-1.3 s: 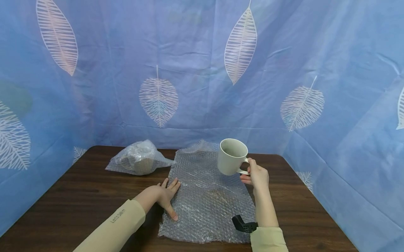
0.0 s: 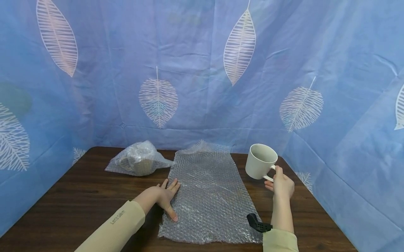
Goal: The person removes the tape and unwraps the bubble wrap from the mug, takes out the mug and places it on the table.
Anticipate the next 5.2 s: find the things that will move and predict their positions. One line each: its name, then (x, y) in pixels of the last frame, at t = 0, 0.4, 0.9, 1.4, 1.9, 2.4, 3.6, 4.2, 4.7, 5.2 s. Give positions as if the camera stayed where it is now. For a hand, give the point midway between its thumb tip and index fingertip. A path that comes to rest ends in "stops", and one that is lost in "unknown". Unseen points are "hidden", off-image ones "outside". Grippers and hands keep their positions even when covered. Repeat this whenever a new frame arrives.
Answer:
pale green mug: (261, 162) (266, 166) (265, 169) stops
right hand: (279, 171) (284, 175) (284, 177) (283, 179) (284, 180) (283, 180) (291, 167) (280, 156) (246, 152) (213, 151)

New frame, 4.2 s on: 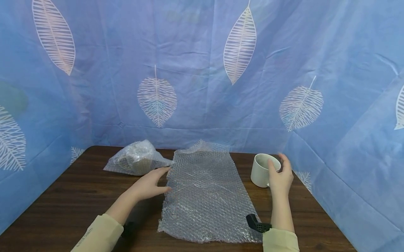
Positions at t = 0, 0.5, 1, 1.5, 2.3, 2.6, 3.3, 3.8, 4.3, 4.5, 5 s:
cream mug with dark rim: (140, 160) (140, 160) (140, 160) (140, 160) (140, 160) (139, 159) (136, 160) (133, 160) (131, 161) (131, 159) (134, 156)
left hand: (176, 177) (161, 166) (140, 155) (132, 149) (129, 149) (132, 152) (131, 158) (131, 160) (130, 160) (129, 157) (131, 153)
right hand: (279, 156) (245, 151) (212, 151) (186, 154) (163, 155) (158, 156) (151, 162) (147, 164) (148, 165) (147, 162) (150, 157)

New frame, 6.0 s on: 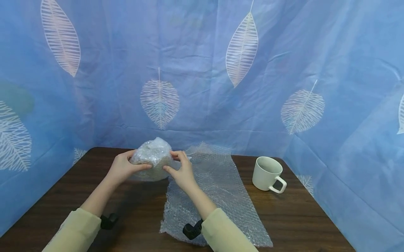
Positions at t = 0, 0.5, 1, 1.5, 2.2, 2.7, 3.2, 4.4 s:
cream mug with dark rim: (153, 160) (166, 159) (181, 159) (194, 162) (205, 167) (207, 172) (207, 175) (206, 176)
crumpled bubble wrap: (153, 158) (166, 157) (180, 158) (193, 160) (205, 166) (207, 171) (207, 173) (205, 174)
left hand: (152, 158) (166, 156) (180, 157) (193, 159) (205, 164) (207, 167) stops
right hand: (169, 160) (183, 159) (198, 162) (210, 165) (222, 169) (223, 173) (224, 176) (213, 169)

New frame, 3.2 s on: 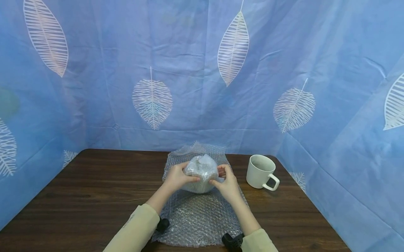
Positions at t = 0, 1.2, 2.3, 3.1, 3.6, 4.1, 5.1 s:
right hand: (218, 175) (207, 169) (208, 175) (210, 177) (209, 177) (211, 172) (224, 160)

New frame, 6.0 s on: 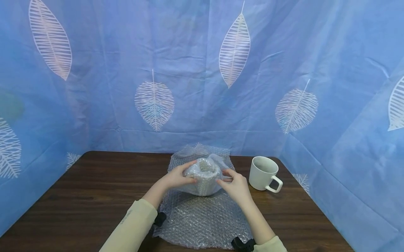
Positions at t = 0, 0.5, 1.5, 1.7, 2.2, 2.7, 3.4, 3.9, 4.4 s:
left hand: (202, 170) (200, 165) (201, 163) (200, 162) (192, 154) (183, 159) (180, 168) (178, 175) (177, 176)

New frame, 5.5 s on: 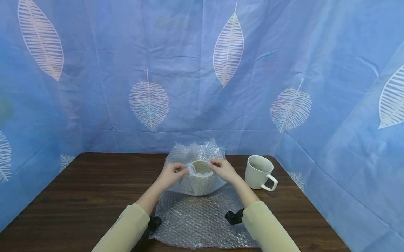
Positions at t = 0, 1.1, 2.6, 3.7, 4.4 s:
crumpled bubble wrap: (198, 172) (198, 172) (197, 173) (199, 175) (202, 183)
left hand: (193, 169) (192, 170) (187, 168) (179, 183) (178, 203)
right hand: (213, 164) (215, 163) (222, 162) (234, 167) (243, 174)

